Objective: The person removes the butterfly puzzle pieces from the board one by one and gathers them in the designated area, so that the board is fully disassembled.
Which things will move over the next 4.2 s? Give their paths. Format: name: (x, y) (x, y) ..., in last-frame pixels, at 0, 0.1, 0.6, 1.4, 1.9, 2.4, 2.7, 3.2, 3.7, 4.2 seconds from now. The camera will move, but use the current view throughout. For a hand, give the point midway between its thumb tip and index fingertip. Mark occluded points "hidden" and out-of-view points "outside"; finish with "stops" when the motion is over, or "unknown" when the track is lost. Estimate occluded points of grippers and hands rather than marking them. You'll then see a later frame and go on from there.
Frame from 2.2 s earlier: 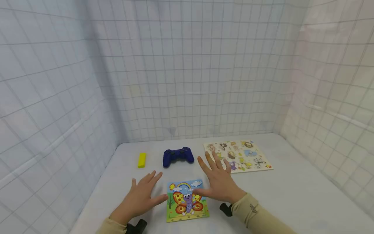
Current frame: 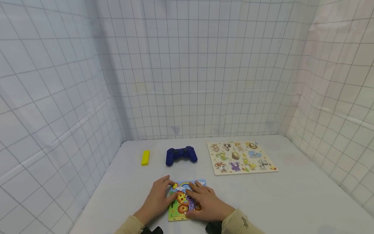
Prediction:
sun puzzle piece: (177, 187) (177, 187) (177, 187) (178, 186) (178, 184) (151, 180) (142, 184) (142, 187) stops
left hand: (171, 190) (171, 189) (171, 187) (171, 185) (167, 183) (143, 180) (135, 182) (135, 185) stops

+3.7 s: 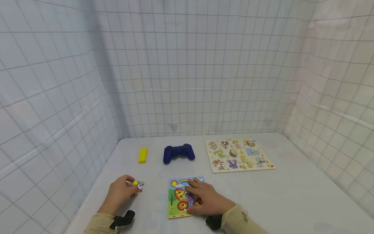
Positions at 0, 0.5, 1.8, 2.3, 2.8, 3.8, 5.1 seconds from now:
rainbow puzzle piece: (185, 183) (185, 183) (185, 183) (185, 183) (187, 183) (187, 182) (171, 180)

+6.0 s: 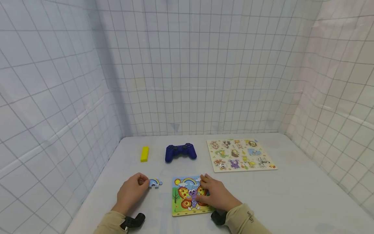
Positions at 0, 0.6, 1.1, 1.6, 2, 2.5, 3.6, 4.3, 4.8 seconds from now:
left hand: (142, 181) (143, 182) (144, 182) (144, 181) (144, 182) (144, 182) (156, 177) (195, 184) (196, 185)

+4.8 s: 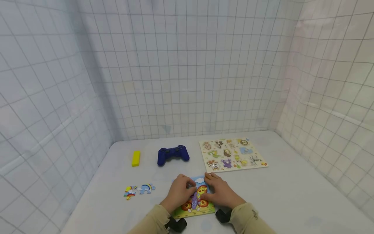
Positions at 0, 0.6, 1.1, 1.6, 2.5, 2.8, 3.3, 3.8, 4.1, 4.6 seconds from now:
cloud and wing tip puzzle piece: (200, 183) (201, 183) (200, 182) (199, 181) (161, 184) (163, 187) (163, 187) (163, 187) (162, 184) (162, 184)
left hand: (191, 187) (192, 188) (192, 186) (191, 184) (153, 185) (154, 189) (153, 189) (154, 189) (160, 186) (172, 200)
right hand: (196, 185) (195, 188) (195, 186) (196, 184) (196, 185) (196, 186) (196, 185) (196, 185) (196, 184) (180, 177)

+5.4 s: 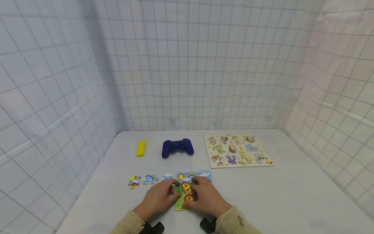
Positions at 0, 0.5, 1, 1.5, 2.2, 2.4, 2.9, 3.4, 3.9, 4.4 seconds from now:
tree and yellow wing puzzle piece: (183, 188) (184, 188) (185, 187) (185, 186) (184, 187) (184, 187) (153, 190) (136, 194) stops
left hand: (175, 190) (175, 190) (176, 188) (176, 187) (176, 184) (175, 182) (146, 185) (127, 190) stops

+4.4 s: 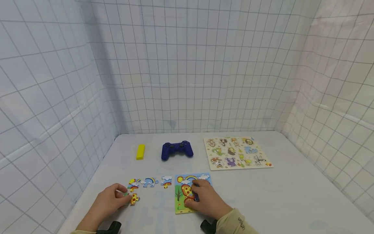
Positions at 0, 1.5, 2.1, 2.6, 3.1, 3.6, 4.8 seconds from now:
left hand: (124, 194) (124, 194) (161, 189) (180, 190) (179, 191) (181, 189) (185, 184)

